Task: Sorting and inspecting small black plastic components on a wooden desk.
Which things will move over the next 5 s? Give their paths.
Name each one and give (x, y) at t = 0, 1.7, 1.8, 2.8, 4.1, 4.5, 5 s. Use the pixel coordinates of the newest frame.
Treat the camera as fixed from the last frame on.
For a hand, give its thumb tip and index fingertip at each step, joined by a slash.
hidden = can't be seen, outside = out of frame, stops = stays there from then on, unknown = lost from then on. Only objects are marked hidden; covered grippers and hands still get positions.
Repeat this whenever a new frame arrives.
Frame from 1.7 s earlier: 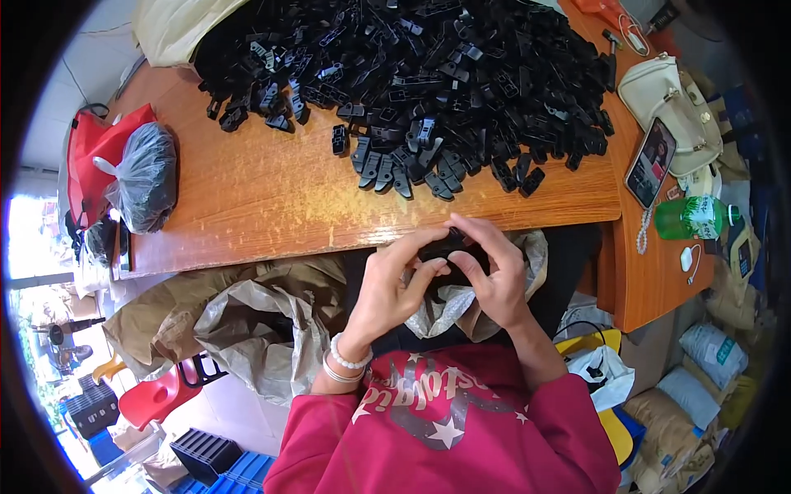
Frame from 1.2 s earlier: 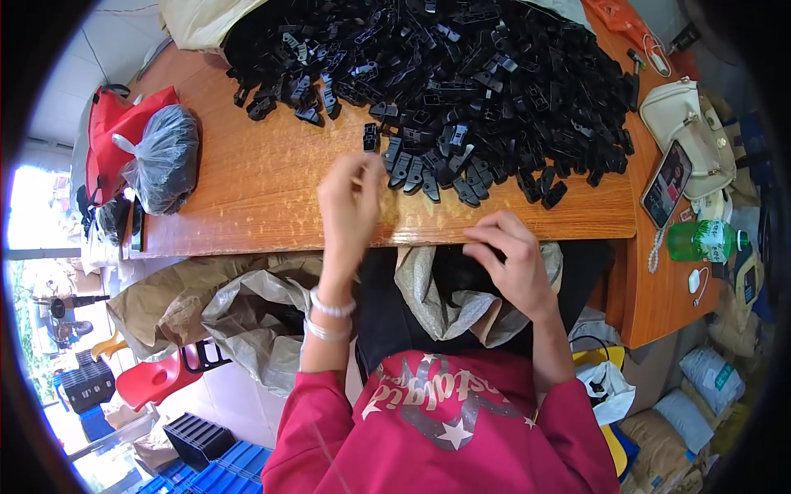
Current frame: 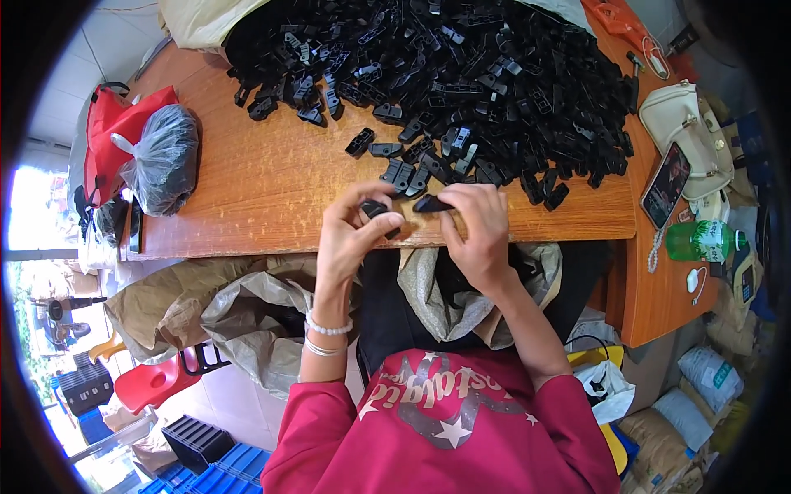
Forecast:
black plastic shell: (386, 149) (389, 151) (389, 151) (380, 178) (431, 228) hidden hidden
black plastic insert: hidden (472, 191) (472, 191) hidden (445, 220) hidden hidden
black plastic shell: hidden hidden hidden hidden (414, 180) (410, 175) (377, 215)
left hand: (402, 215)/(389, 186) (376, 161)/(381, 143) (376, 161)/(380, 144) (382, 182)/(366, 175) (431, 240)/(420, 207) (411, 184)/(397, 183) (387, 223)/(374, 202)
right hand: (446, 208)/(446, 194) (476, 205)/(478, 201) (478, 203)/(480, 199) (422, 170)/(424, 166) (446, 231)/(451, 205) (471, 192)/(470, 183) (445, 181)/(441, 171)

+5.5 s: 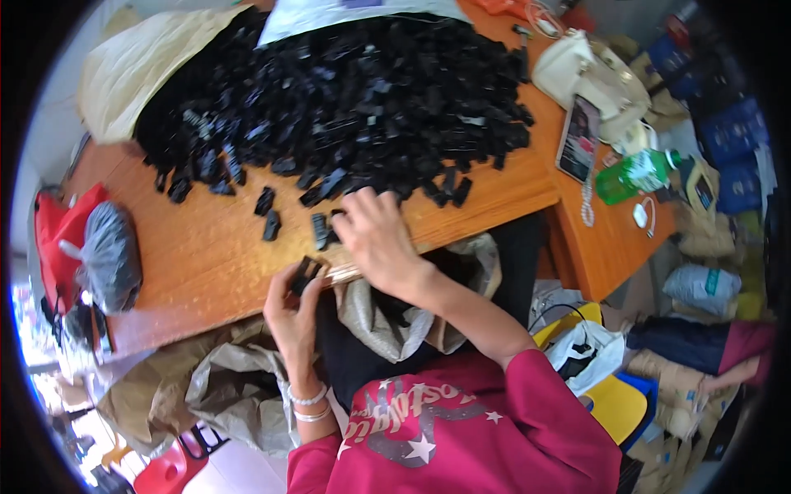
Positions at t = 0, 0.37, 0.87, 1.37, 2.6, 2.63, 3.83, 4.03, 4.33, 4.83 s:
black plastic shell: (304, 275) (307, 283) (324, 271) (351, 279) hidden hidden hidden hidden hidden hidden
black plastic insert: (336, 220) (329, 241) (346, 263) (364, 267) hidden hidden hidden hidden hidden hidden
black plastic shell: (320, 230) (320, 230) (320, 230) (320, 230) (340, 260) (342, 260) (344, 267) (341, 270) hidden hidden
black plastic insert: hidden hidden (381, 217) (381, 217) (374, 243) (373, 245) (367, 255) (367, 258) hidden hidden
left hand: (317, 280)/(303, 265) (316, 285)/(302, 270) (326, 274)/(330, 264) (355, 291)/(343, 264) (344, 269)/(330, 247) (349, 269)/(335, 246) (362, 279)/(352, 248) (361, 279)/(350, 252) (279, 232)/(265, 229) (252, 192)/(250, 190)
right hand: (349, 233)/(346, 223) (343, 254)/(343, 245) (351, 283)/(338, 268) (371, 281)/(359, 253) (370, 248)/(370, 228) (371, 249)/(368, 230) (371, 270)/(366, 235) (371, 270)/(367, 238) (385, 246)/(385, 238) (395, 226)/(399, 211)

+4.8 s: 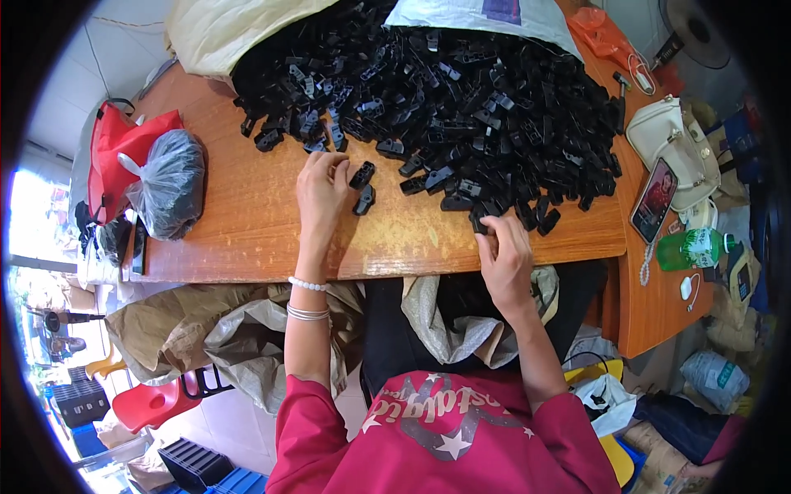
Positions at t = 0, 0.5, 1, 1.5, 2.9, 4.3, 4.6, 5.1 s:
black plastic insert: (480, 220) (474, 223) (394, 254) (373, 261) (487, 255) hidden hidden hidden
bunch of black plastic parts: (297, 126) (295, 122) (321, 142) (351, 184) (358, 184) stops
black plastic insert: hidden hidden hidden hidden hidden (480, 228) (496, 232) (464, 256)
black plastic shell: hidden hidden hidden hidden hidden hidden (399, 210) (445, 260)
left hand: (347, 161)/(344, 159) (301, 90)/(290, 78) (334, 104)/(327, 95) (371, 149)/(364, 131) (453, 272)/(451, 237) (390, 215)/(382, 217) (409, 220)/(388, 210) (464, 275)/(461, 249)
right hand: (479, 234)/(487, 222) (475, 237)/(485, 235) (409, 267)/(400, 250) (394, 270)/(380, 257) (487, 267)/(493, 249) (486, 239)/(497, 224) (503, 242)/(504, 230) (476, 268)/(479, 256)

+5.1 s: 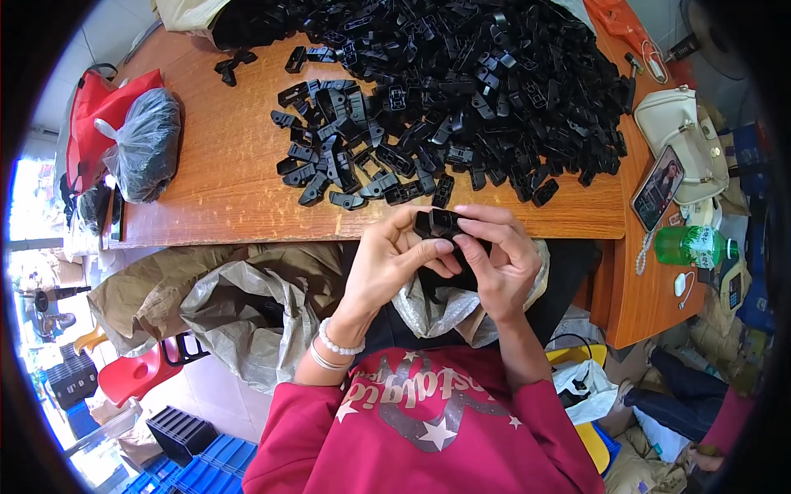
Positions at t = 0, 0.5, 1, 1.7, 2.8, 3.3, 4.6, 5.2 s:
black plastic insert: (446, 222) (456, 245) hidden hidden hidden hidden hidden hidden
black plastic shell: (425, 225) (435, 248) hidden hidden hidden hidden hidden hidden
black plastic insert: (442, 190) (442, 190) (445, 199) (431, 240) hidden hidden hidden hidden
black plastic shell: hidden hidden (363, 183) (412, 242) hidden hidden hidden hidden
black plastic shell: hidden hidden hidden hidden hidden hidden (389, 197) (411, 229)
black plastic insert: hidden hidden hidden hidden hidden hidden (462, 186) (432, 224)
left hand: (446, 243)/(444, 214) (437, 258)/(427, 217) (363, 177)/(355, 175) (434, 259)/(433, 231) (357, 171)/(349, 166) (410, 215)/(405, 190) (399, 210)/(385, 185) (419, 243)/(423, 211)
right hand: (459, 237)/(463, 224) (454, 252)/(453, 230) (457, 213)/(442, 189) (442, 251)/(437, 234) (424, 211)/(426, 190) (431, 213)/(441, 198) (470, 197)/(470, 187) (434, 241)/(433, 214)

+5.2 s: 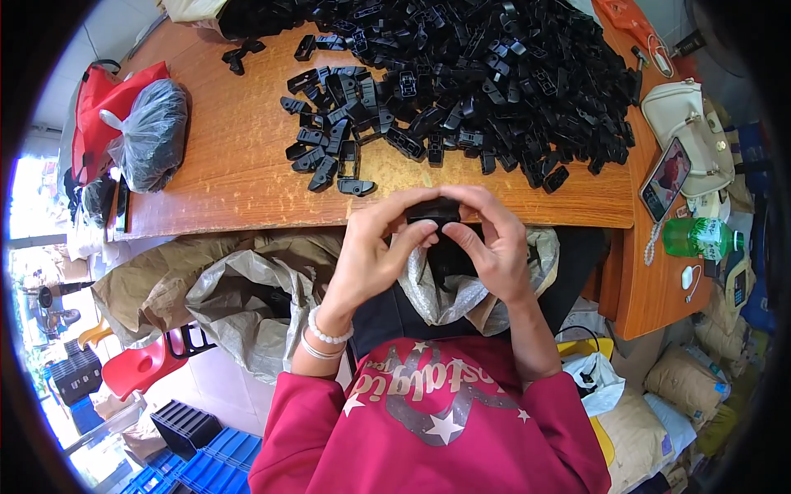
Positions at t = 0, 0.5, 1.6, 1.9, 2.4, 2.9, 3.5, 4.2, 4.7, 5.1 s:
black plastic shell: hidden hidden (357, 157) (410, 192) (415, 203) hidden hidden hidden hidden hidden
black plastic insert: (435, 148) (436, 152) (438, 183) (439, 187) (434, 194) hidden hidden hidden hidden hidden
black plastic shell: hidden hidden hidden (322, 172) (322, 172) (317, 173) (351, 198) (383, 216) hidden hidden
black plastic insert: hidden hidden (387, 182) (387, 182) (387, 182) (387, 182) (433, 177) (403, 213) hidden hidden
left hand: (430, 227)/(434, 196) (346, 203)/(347, 182) (369, 166)/(357, 179) (417, 209)/(404, 171) (423, 214)/(417, 188) (320, 178)/(303, 171) (372, 207)/(343, 186) (393, 233)/(388, 194) (370, 143)/(365, 137) (368, 171)/(358, 169)
right hand: (445, 226)/(444, 198) (460, 168)/(439, 145) (450, 194)/(449, 177) (444, 206)/(452, 185) (436, 209)/(439, 179) (429, 204)/(423, 196) (428, 184)/(425, 162) (409, 226)/(398, 196) (424, 162)/(423, 156) (414, 146)/(411, 122)

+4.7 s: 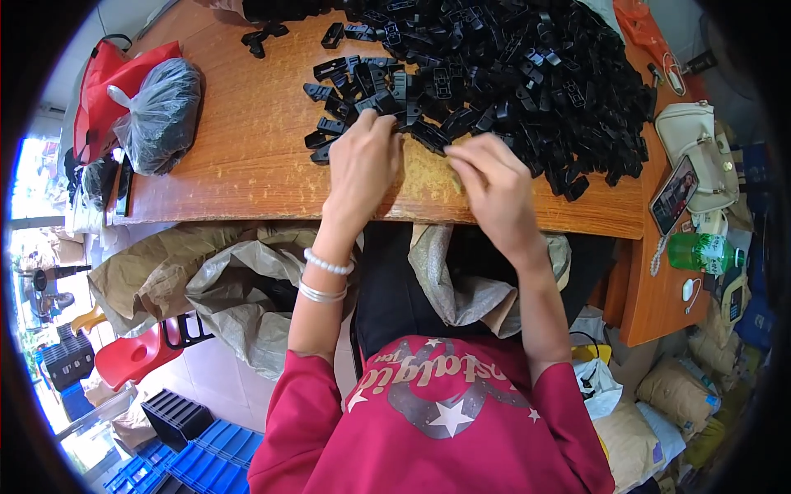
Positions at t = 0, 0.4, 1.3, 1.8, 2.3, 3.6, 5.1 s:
black plastic shell: hidden (391, 152) (410, 192) (420, 209) (436, 214) hidden hidden
black plastic insert: hidden (451, 142) (474, 190) (467, 191) (457, 212) hidden hidden
black plastic shell: hidden (407, 140) (407, 140) (407, 140) (407, 140) (430, 194) hidden
black plastic shell: hidden hidden (441, 148) (441, 148) (441, 148) (441, 148) (439, 194)
left hand: (397, 136)/(392, 131) (394, 166)/(383, 163) (408, 194)/(414, 180) (418, 216)/(415, 191) (445, 221)/(442, 192) (444, 208)/(446, 188) (446, 206)/(429, 181)
right hand: (454, 161)/(454, 154) (444, 144)/(443, 119) (491, 195)/(487, 172) (465, 206)/(474, 186) (459, 222)/(460, 198) (462, 210)/(465, 195) (470, 184)/(459, 166)

